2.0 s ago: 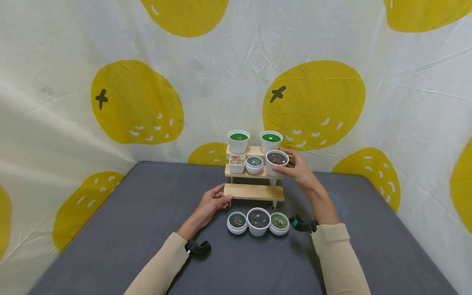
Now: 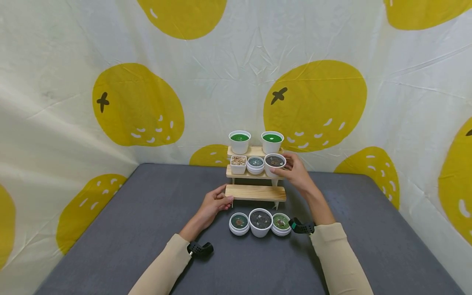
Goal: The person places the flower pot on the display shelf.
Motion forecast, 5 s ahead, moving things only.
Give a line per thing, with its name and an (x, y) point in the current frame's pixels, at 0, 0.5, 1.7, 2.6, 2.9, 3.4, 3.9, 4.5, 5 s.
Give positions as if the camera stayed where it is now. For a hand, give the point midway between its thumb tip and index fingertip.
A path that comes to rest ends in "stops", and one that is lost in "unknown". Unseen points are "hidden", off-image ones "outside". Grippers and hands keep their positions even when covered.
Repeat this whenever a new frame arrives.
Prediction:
right hand: (282, 162) (283, 162) (295, 166) (287, 205) (284, 217) (283, 224) (283, 224) (283, 226) (284, 222)

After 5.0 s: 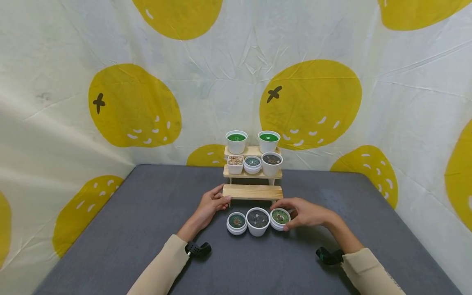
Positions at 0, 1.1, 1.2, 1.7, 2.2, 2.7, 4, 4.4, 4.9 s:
small round white pot with light green filling: (280, 219) (282, 211) (282, 210) (277, 200) (275, 190) stops
right hand: (281, 221) (283, 212) (283, 211) (279, 200) (277, 191) (278, 186) stops

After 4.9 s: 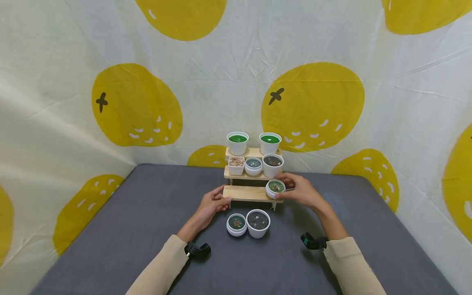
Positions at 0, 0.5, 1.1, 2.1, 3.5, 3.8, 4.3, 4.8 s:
right hand: (280, 188) (281, 187) (281, 187) (286, 186) (258, 218) (259, 222) (259, 225) (260, 220)

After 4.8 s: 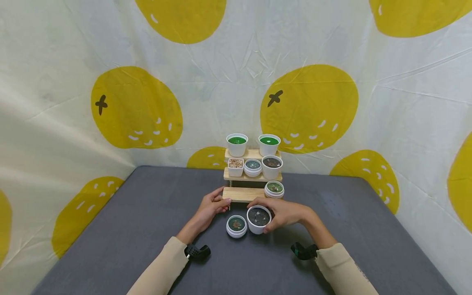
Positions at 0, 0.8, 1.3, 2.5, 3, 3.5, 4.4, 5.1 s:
tall white pot with dark gray filling: (258, 220) (256, 208) (253, 191) (254, 185) (253, 186) stops
right hand: (260, 222) (255, 208) (253, 189) (257, 184) (256, 185) (257, 188) (258, 187) (258, 181)

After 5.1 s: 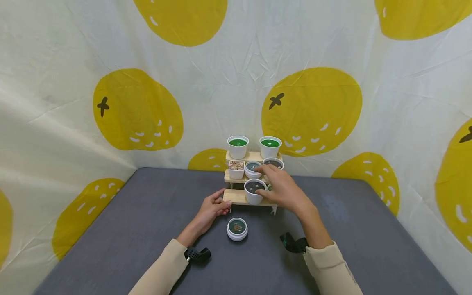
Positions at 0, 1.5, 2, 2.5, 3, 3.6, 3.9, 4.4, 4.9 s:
small round white pot with dark green filling: (237, 229) (237, 229) (237, 229) (236, 229) (236, 228) (235, 223) (235, 220) (235, 215) (234, 204)
right hand: (259, 183) (234, 232) (238, 231) (238, 231) (238, 231) (236, 226) (236, 223) (235, 217) (234, 206)

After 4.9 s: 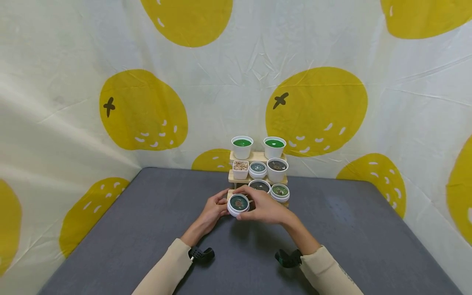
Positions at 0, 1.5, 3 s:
small round white pot with dark green filling: (238, 205) (238, 192) (239, 191)
right hand: (238, 207) (241, 191) unknown

